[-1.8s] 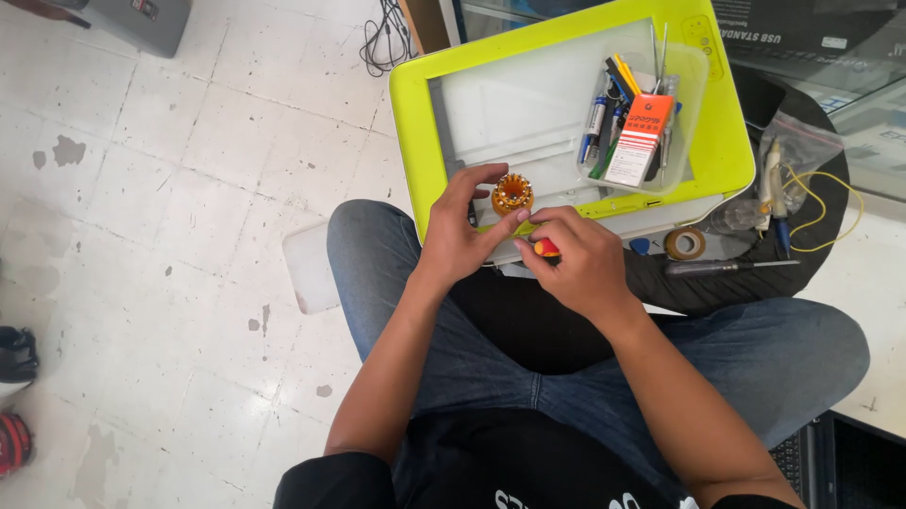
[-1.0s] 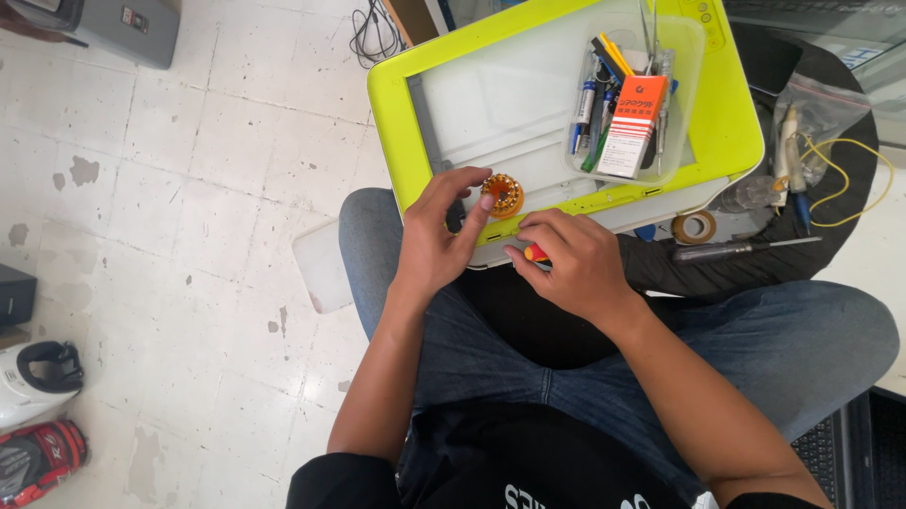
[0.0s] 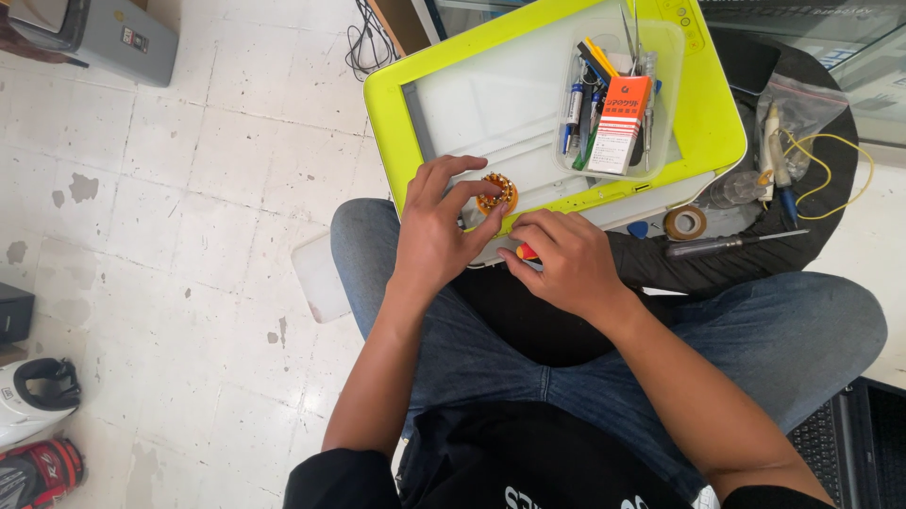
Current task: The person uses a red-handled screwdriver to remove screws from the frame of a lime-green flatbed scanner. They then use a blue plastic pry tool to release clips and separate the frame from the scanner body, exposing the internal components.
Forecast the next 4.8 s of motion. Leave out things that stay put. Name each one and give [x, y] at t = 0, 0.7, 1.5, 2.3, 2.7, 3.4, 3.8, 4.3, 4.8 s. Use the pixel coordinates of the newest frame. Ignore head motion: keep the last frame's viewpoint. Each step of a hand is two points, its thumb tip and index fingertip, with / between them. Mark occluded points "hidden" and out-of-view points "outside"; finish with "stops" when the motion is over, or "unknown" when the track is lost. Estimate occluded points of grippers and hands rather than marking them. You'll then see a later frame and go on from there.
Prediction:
red and yellow screwdriver: [527, 252] [526, 252] [524, 253] [603, 250] [587, 256] [609, 247] [570, 295] [569, 293] [585, 316]
small metal screwdriver bit: hidden hidden hidden [464, 194] [451, 203] [451, 232] [514, 277] [504, 290] [512, 313]
left hand: [504, 202]/[496, 192] [495, 194]/[492, 188] [495, 195]/[494, 188] [452, 194]/[454, 188] [440, 201]/[439, 197] [441, 229]/[442, 223] [512, 281]/[510, 274] [503, 307]/[494, 284] [509, 325]/[504, 311]
right hand: [504, 252]/[513, 238] [505, 252]/[513, 238] [505, 253]/[512, 238] [571, 249]/[595, 204] [552, 261]/[579, 198] [574, 258]/[589, 201] [524, 292]/[515, 276] [516, 296]/[514, 278] [518, 308]/[531, 298]

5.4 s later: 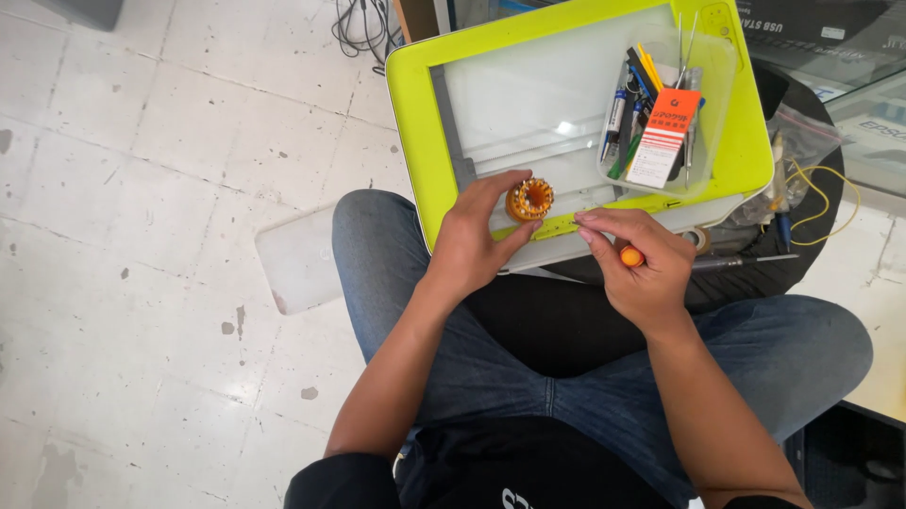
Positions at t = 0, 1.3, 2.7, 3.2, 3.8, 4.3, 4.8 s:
red and yellow screwdriver: [631, 256] [597, 271] [598, 250] [666, 237] [696, 296] [676, 306] [639, 296]
round orange screwdriver bit holder: [529, 199] [539, 211] [539, 219] [525, 200] stops
small metal screwdriver bit: hidden hidden [556, 215] [602, 213] [593, 291] [569, 292] [554, 293]
left hand: [535, 225]/[526, 171] [536, 227]/[537, 184] [536, 231]/[542, 195] [533, 224]/[509, 170] [596, 309]/[598, 278] [544, 289]/[548, 273] [539, 294]/[540, 278]
right hand: [582, 224]/[581, 220] [569, 225]/[566, 222] [561, 217]/[565, 211] [619, 215]/[621, 213] [746, 287]/[687, 306] [778, 305]/[707, 292] [731, 296]/[668, 281]

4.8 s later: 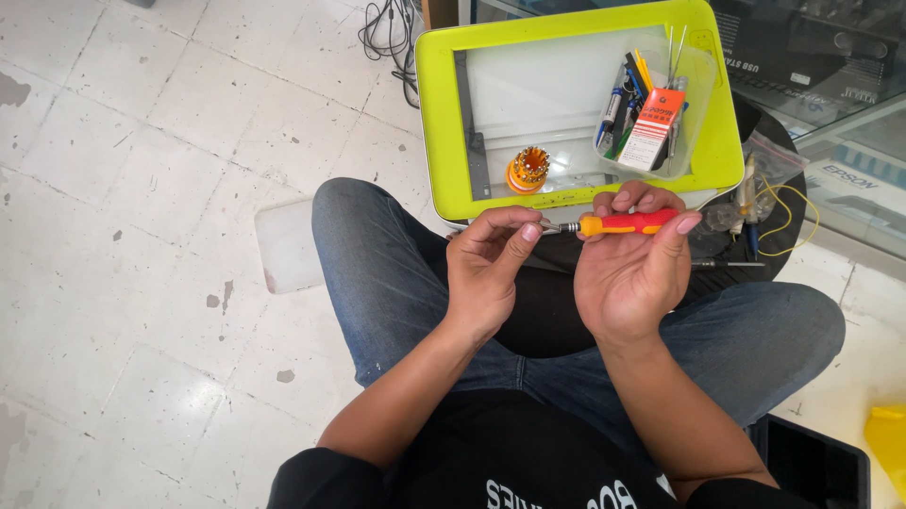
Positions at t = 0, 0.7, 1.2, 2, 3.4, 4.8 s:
red and yellow screwdriver: [623, 223] [580, 210] [581, 203] [538, 213] [527, 206] [478, 200]
small metal screwdriver bit: [549, 226] [508, 211] [516, 213] [487, 222] [484, 212] hidden
left hand: [536, 226]/[538, 213] [497, 217]/[498, 200] [515, 224]/[509, 206] [480, 220]/[479, 208] [478, 210]/[478, 195] [472, 202]/[462, 161]
right hand: [698, 219]/[648, 211] [625, 213]/[601, 192] [550, 211]/[603, 152] [520, 210]/[564, 173] [500, 209]/[532, 175] [477, 202]/[475, 183]

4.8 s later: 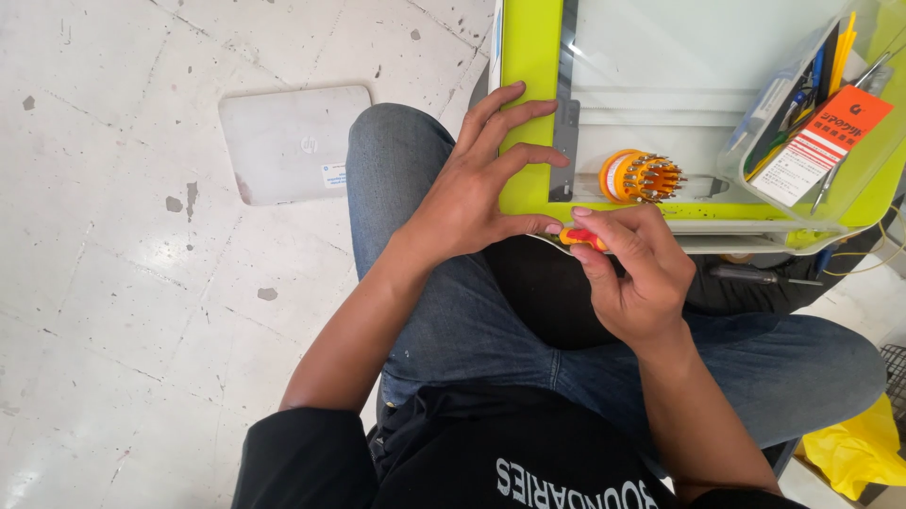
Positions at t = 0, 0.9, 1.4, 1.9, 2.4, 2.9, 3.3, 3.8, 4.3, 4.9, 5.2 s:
red and yellow screwdriver: [583, 239] [580, 248] [563, 240] [575, 242] [586, 243] [600, 243] [589, 245] [580, 243] [578, 246] [586, 251] [594, 248]
right hand: [579, 239]/[584, 215] [613, 246]/[579, 257] [608, 244]/[572, 269] [587, 234]/[569, 272] [621, 226]/[608, 220] [593, 232]/[622, 224] [571, 249]/[619, 242] [579, 244]/[602, 235] [599, 253]/[601, 230] [594, 248]/[615, 255] [620, 254]/[624, 229]

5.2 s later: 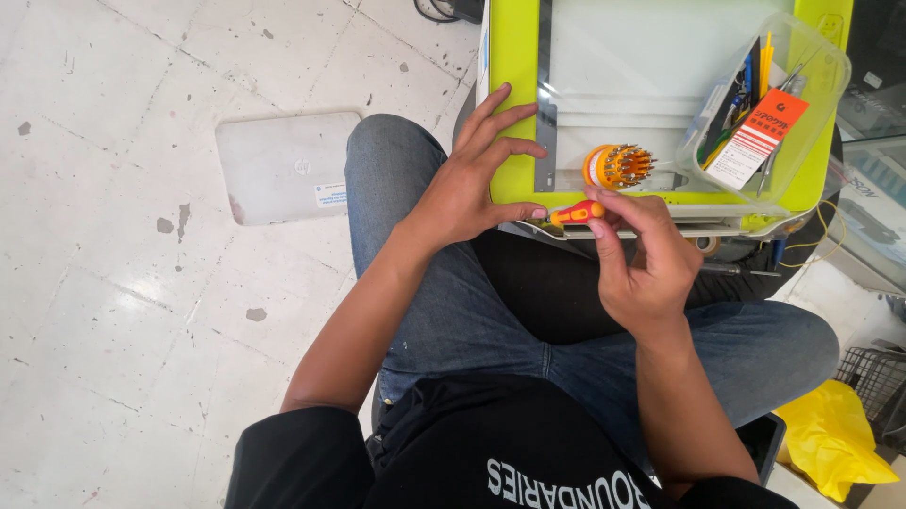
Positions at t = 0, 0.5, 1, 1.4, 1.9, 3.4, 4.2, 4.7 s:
red and yellow screwdriver: [576, 213] [572, 216] [572, 217] [576, 221] hidden [659, 234] [903, 221] [845, 224]
left hand: [547, 213]/[543, 158] [547, 213]/[543, 159] [549, 214]/[546, 162] [548, 217]/[550, 185] [546, 216]/[546, 189] [552, 218]/[555, 213] [751, 254]/[764, 225] [766, 234]/[780, 214]
right hand: [598, 216]/[600, 195] [598, 216]/[595, 208] [586, 219]/[585, 207] [568, 224]/[591, 198] [578, 224]/[593, 213] [635, 238]/[652, 216] outside/[903, 209] [829, 209]/[866, 201]

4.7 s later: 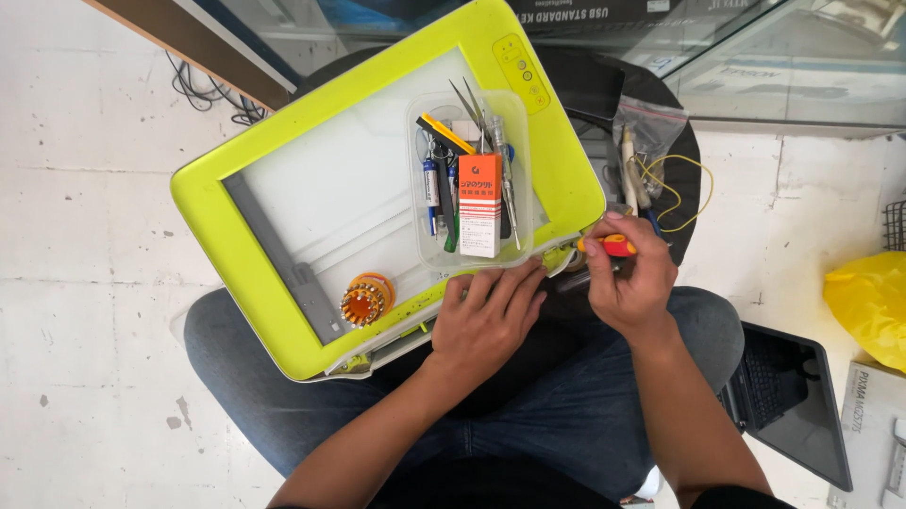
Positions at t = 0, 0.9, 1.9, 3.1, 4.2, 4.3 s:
right hand: [589, 236]/[614, 215] [588, 245]/[598, 231] [640, 242]/[611, 254] [637, 244]/[618, 256] [621, 251]/[628, 248] [623, 252]/[635, 244]

